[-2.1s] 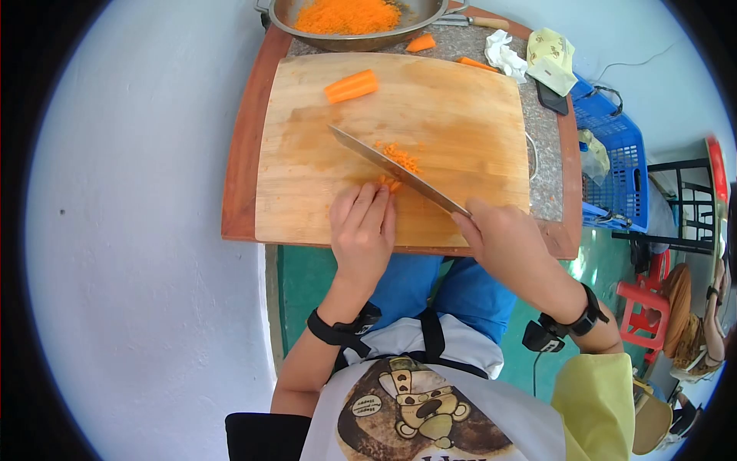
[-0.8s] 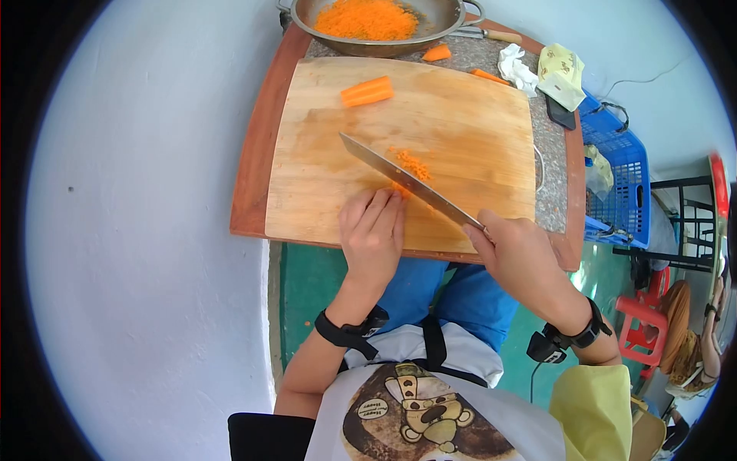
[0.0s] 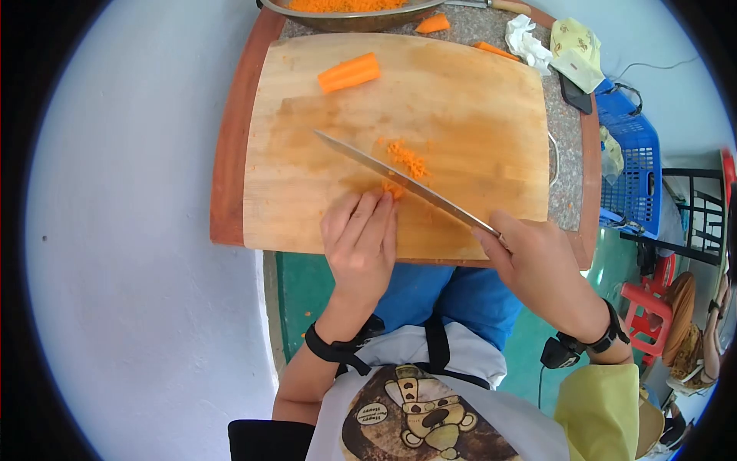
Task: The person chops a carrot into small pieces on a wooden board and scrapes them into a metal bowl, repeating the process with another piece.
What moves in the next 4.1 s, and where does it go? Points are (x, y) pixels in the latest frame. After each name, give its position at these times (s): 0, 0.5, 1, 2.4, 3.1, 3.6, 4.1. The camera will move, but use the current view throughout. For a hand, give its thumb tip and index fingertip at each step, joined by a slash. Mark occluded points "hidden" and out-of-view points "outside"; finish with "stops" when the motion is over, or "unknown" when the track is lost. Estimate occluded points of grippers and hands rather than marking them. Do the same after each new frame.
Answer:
steel cleaver with black handle: (415, 187) (408, 191) (409, 190) (414, 192) (434, 182) (416, 198) (410, 197)
right hand: (481, 236)/(504, 240) (477, 242)/(501, 244) (477, 236)/(499, 240) (478, 244)/(495, 249) (499, 241)/(521, 250) (485, 252)/(510, 258) (478, 249)/(502, 254)

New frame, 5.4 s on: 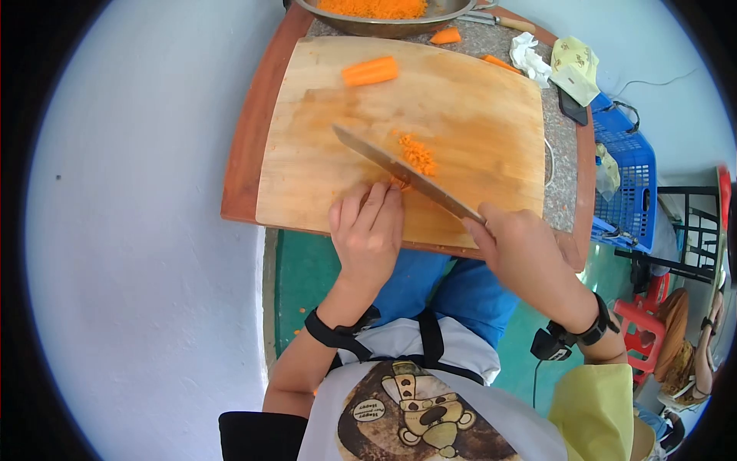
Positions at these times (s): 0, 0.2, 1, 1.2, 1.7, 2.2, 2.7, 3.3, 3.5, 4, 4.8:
steel cleaver with black handle: (412, 179) (422, 179) (433, 177) (435, 187) (434, 184) (423, 189) (416, 189) (416, 185) (414, 186) (417, 170) (412, 184)
right hand: (473, 224)/(494, 231) (481, 228)/(499, 235) (490, 232)/(511, 242) (492, 237)/(513, 247) (491, 237)/(510, 246) (482, 240)/(505, 247) (476, 240)/(498, 245) (477, 238)/(499, 247) (475, 237)/(498, 244) (474, 224)/(498, 235) (477, 230)/(499, 238)

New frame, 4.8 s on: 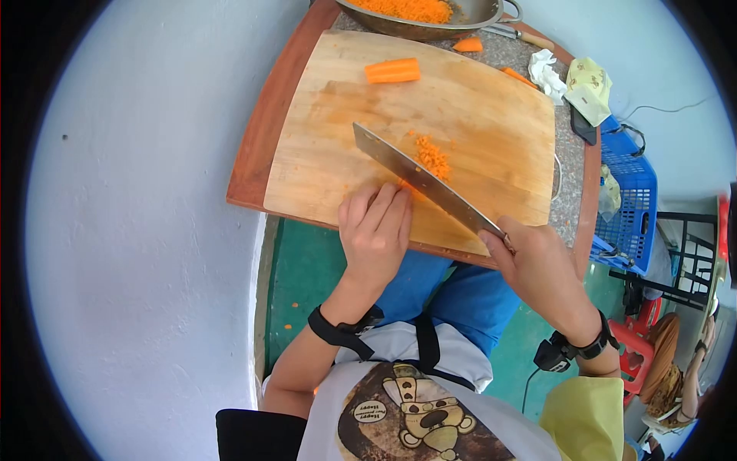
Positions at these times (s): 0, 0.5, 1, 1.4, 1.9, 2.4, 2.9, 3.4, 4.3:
steel cleaver with black handle: (428, 184) (427, 182) (432, 188) (428, 188) (426, 191) (443, 173) (450, 191) (435, 202) (431, 200)
right hand: (488, 235)/(508, 246) (486, 233)/(508, 239) (490, 239)/(510, 246) (489, 240)/(510, 248) (484, 240)/(505, 246) (495, 233)/(514, 244) (503, 251)/(521, 264) (485, 262)/(504, 272) (485, 254)/(503, 260)

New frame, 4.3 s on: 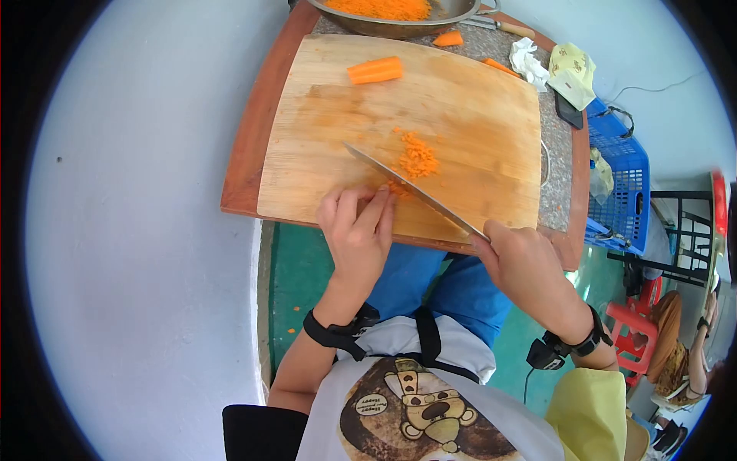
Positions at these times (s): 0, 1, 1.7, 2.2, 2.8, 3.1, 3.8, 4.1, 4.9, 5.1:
steel cleaver with black handle: (419, 194) (413, 191) (420, 188) (416, 188) (413, 190) (404, 195) (420, 192) (411, 189) (417, 188) (437, 170)
right hand: (476, 243)/(494, 247) (473, 237)/(496, 243) (481, 236)/(504, 246) (476, 234)/(498, 242) (474, 237)/(499, 246) (466, 240)/(487, 248) (476, 240)/(497, 250) (466, 235)/(487, 242) (470, 235)/(487, 242) (489, 222)/(503, 233)

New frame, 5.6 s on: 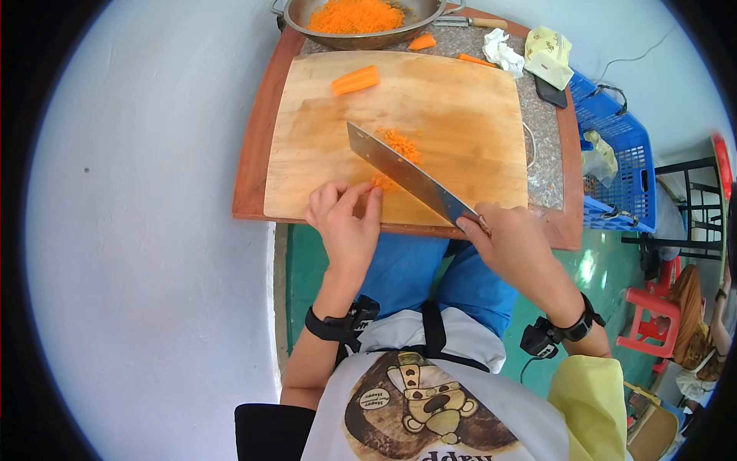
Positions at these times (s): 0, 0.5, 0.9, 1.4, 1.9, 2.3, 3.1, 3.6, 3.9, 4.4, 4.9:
steel cleaver with black handle: (411, 179) (387, 175) (386, 178) (400, 168) (391, 181) (390, 180) (392, 180) (385, 182) (384, 178) (382, 180) (375, 185)
left hand: (376, 192)/(368, 186) (373, 192)/(366, 185) (367, 194)/(361, 191) (364, 183)/(362, 177) (311, 131)/(314, 124) (326, 130)/(337, 132) (320, 124)/(338, 128) (317, 138)/(334, 140) (322, 130)/(338, 136) (313, 136)/(332, 138) (314, 138)/(329, 137)
right hand: (465, 221)/(483, 231) (444, 216)/(465, 224) (445, 210)/(469, 216) (459, 207)/(482, 215) (446, 214)/(468, 221) (444, 213)/(465, 217) (446, 210)/(464, 215) (440, 212)/(458, 217) (440, 210)/(457, 213) (439, 212)/(459, 216) (438, 220)/(451, 225)

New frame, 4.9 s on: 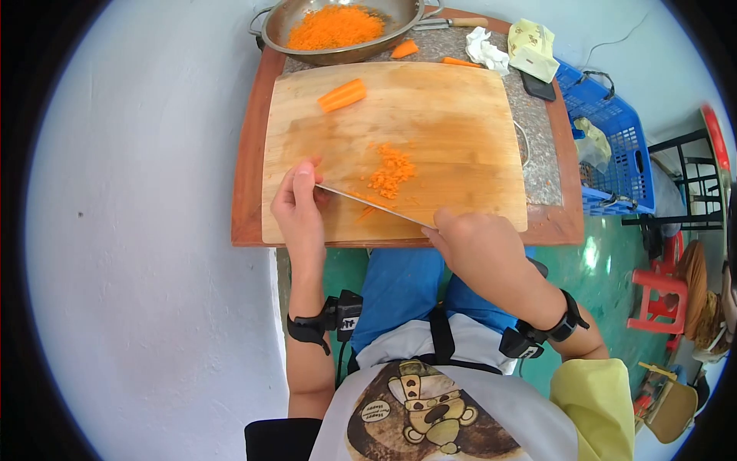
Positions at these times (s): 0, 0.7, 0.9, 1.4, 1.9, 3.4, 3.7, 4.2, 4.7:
steel cleaver with black handle: (371, 204) (390, 178) (388, 185) (425, 148) (432, 149) (456, 195) (450, 194) (446, 192) (454, 192)
bunch of thin carrot strips: (366, 211) (366, 211) (366, 211) (372, 210) (378, 202) hidden hidden hidden hidden
pile of diced carrot: (391, 171) (391, 171) (391, 171) (391, 171) (391, 171) (428, 157) (421, 158) (408, 160) (395, 161)
left hand: (304, 162)/(319, 159) (317, 134)/(337, 142) (310, 146)/(328, 145) (372, 212)/(365, 200) (392, 186)/(390, 184) unknown
right hand: (438, 233)/(451, 236) (451, 203)/(472, 207) (453, 211)/(473, 215) (479, 191)/(494, 198) (475, 192)/(490, 201) (509, 204)/(517, 181) (502, 205)/(511, 178) (511, 200)/(511, 180) (526, 198)/(523, 180)

